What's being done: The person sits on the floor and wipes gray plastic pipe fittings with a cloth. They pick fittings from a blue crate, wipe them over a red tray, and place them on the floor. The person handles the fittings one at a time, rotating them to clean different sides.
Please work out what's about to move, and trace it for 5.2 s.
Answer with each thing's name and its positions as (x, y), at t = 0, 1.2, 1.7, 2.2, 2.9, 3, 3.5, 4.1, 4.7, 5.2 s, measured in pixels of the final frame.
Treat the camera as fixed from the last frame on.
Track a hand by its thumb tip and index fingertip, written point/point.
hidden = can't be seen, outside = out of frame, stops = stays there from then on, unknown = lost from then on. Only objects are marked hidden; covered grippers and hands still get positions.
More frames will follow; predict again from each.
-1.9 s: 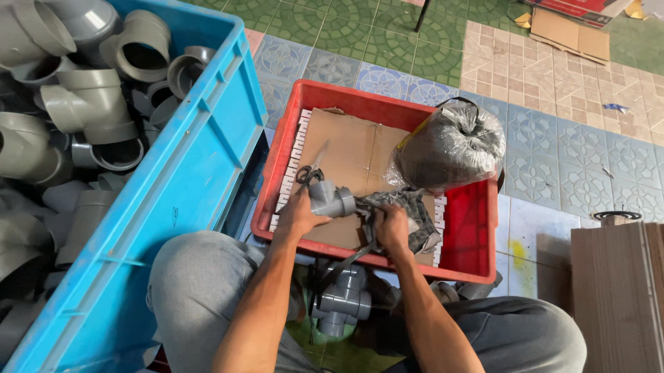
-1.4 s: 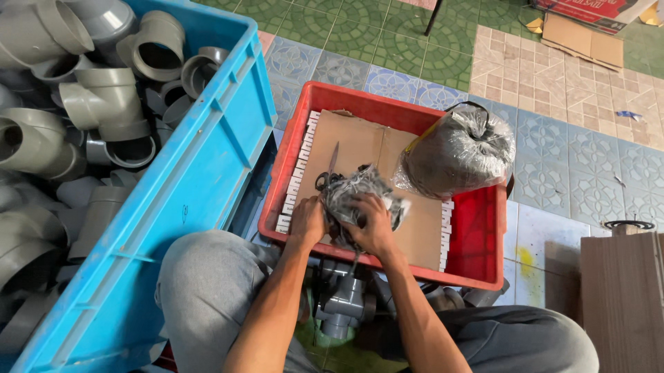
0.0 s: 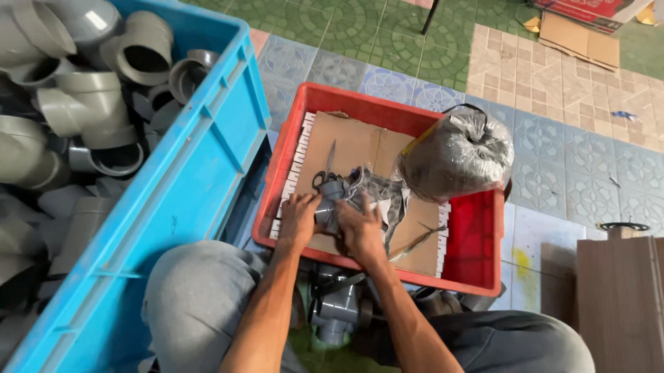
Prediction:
gray patterned cloth: (375, 202) (349, 206) (369, 198) (364, 198) (370, 192) (379, 183) (367, 189) (371, 183) (347, 203) (361, 196)
left hand: (324, 231)/(322, 197) (318, 219)/(317, 206) (334, 230)/(325, 204) (326, 233)/(323, 205) (344, 233)/(324, 202) (335, 230)/(320, 198) (338, 230)/(326, 199) (339, 229)/(324, 202) (330, 210)/(316, 195) (330, 205)/(317, 197)
right hand: (343, 220)/(335, 209) (324, 227)/(327, 206) (348, 199)/(355, 187) (337, 208)/(341, 193) (367, 195)/(375, 182) (370, 191)/(380, 180) (346, 203)/(352, 190) (346, 194)/(355, 184) (339, 213)/(337, 204) (349, 199)/(358, 192)

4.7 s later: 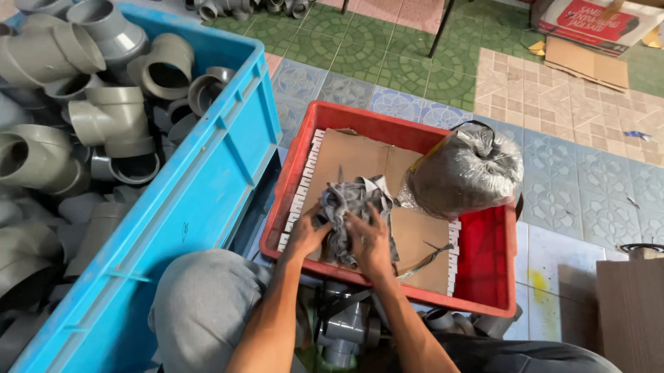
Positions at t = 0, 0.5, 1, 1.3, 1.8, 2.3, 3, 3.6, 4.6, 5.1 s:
gray plastic tee fitting: (325, 218) (336, 207) (339, 207) (348, 208) (327, 217) (351, 219) (354, 220) (356, 220) (328, 219) (333, 222)
gray patterned cloth: (356, 212) (370, 207) (376, 210) (387, 218) (363, 202) (388, 195) (362, 213) (389, 205) (369, 217) (371, 216)
left hand: (339, 220)/(326, 205) (340, 214)/(327, 207) (340, 220)/(324, 210) (344, 230)/(328, 212) (342, 230)/(330, 215) (360, 240)/(336, 216) (337, 239)/(321, 220) (354, 239)/(343, 207) (328, 221)/(316, 215) (325, 226)/(320, 220)
right hand: (348, 223)/(346, 213) (358, 210)/(368, 203) (363, 215)/(367, 211) (380, 206)/(382, 207) (337, 224)/(343, 216) (373, 210)/(381, 202) (340, 240)/(337, 230) (387, 213)/(388, 204) (342, 240)/(345, 241) (355, 232)/(355, 232)

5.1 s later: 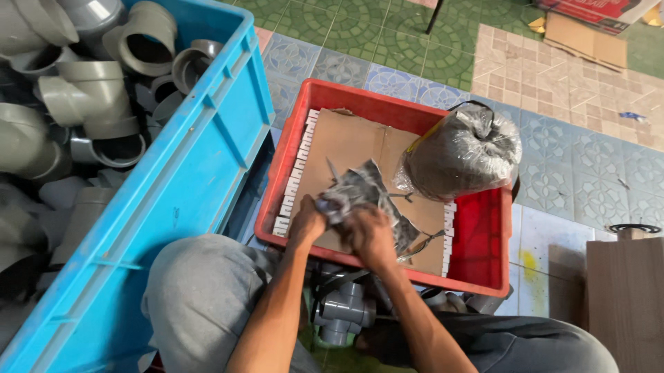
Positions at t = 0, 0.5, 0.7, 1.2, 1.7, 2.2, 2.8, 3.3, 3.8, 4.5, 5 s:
gray plastic tee fitting: (328, 208) (350, 212) (338, 221) (357, 212) (342, 223) (353, 210) (355, 212) (334, 197) stops
gray patterned cloth: (366, 202) (395, 183) (365, 200) (385, 200) (372, 203) (395, 197) (385, 199) (416, 201) (408, 215) (407, 212) (389, 181)
left hand: (320, 213)/(314, 206) (353, 227)/(329, 208) (325, 232)/(319, 230) (354, 236)/(349, 200) (350, 242)/(326, 221) (337, 237)/(329, 202) (339, 235)/(335, 203) (332, 218)/(310, 196) (334, 214)/(309, 196) (339, 214)/(311, 197) (339, 211)/(311, 195)
right hand: (351, 218)/(350, 218) (403, 192)/(399, 189) (351, 209)/(356, 215) (383, 203)/(386, 203) (357, 214)/(362, 214) (390, 209)/(393, 208) (388, 207)/(387, 207) (412, 210)/(417, 197) (340, 248)/(349, 244) (369, 244)/(401, 222) (407, 205)/(408, 202)

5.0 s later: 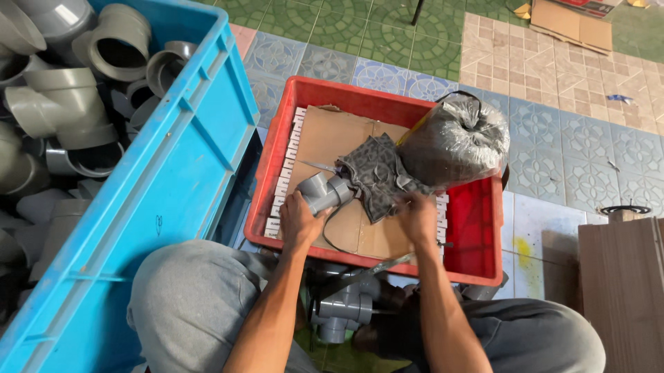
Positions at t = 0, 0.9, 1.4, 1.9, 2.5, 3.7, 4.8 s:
gray plastic tee fitting: (325, 193) (325, 200) (340, 201) (340, 201) (345, 207) stops
gray plastic tying strap: (382, 266) (405, 266) (467, 255) (452, 248) (417, 255) (394, 258) (386, 252)
left hand: (329, 209)/(300, 194) (367, 208)/(361, 198) (429, 260)/(424, 255) (414, 238)/(410, 241) (341, 224)/(318, 199) (339, 226)/(322, 198) (334, 228)/(323, 198)
right hand: (398, 199)/(399, 197) (419, 239)/(444, 228) (425, 244)/(437, 245) (407, 225)/(403, 217) (403, 211)/(402, 208) (377, 234)/(388, 229) (389, 234)/(388, 222)

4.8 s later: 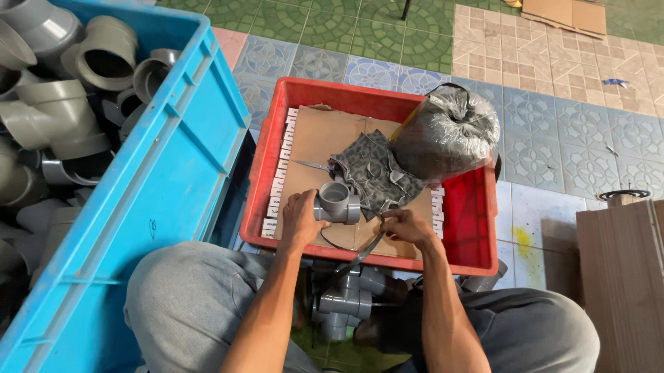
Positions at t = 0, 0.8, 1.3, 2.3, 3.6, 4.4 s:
gray plastic tee fitting: (336, 204) (342, 206) (343, 213) (346, 212) (341, 233) (361, 297)
gray plastic tying strap: (371, 243) (364, 241) (368, 244) (366, 242) (318, 201) (354, 237)
left hand: (329, 225)/(317, 195) (331, 228)/(322, 195) (329, 231)/(324, 199) (316, 231)/(322, 195) (316, 190)/(315, 191) (353, 189)/(356, 182)
right hand: (383, 228)/(383, 216) (369, 219)/(376, 227) (369, 227)/(369, 223) (380, 225)/(379, 222) (356, 223)/(366, 211) (347, 237)/(349, 238)

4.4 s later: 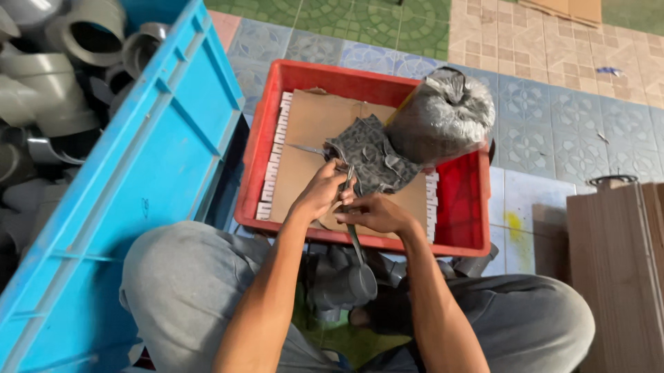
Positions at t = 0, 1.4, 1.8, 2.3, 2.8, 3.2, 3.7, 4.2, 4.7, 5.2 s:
gray plastic tying strap: (350, 220) (355, 218) (357, 221) (372, 228) (491, 204) (491, 205) (466, 213) (494, 226) (488, 234) (470, 244)
left hand: (349, 173)/(351, 166) (373, 199)/(368, 203) (366, 225)/(359, 230) (389, 214)/(381, 206) (481, 203)/(480, 176) (507, 235)/(505, 236) (482, 236)/(480, 231) (491, 243)/(497, 240) (502, 250)/(506, 245) (479, 245)/(487, 244)
right hand: (342, 219)/(344, 221) (356, 206)/(354, 217) (351, 197)/(357, 208) (399, 201)/(398, 196) (509, 208)/(509, 208) (510, 234)/(511, 234) (474, 241)/(473, 239) (487, 248)/(478, 255) (490, 274)/(482, 273) (471, 268)/(460, 269)

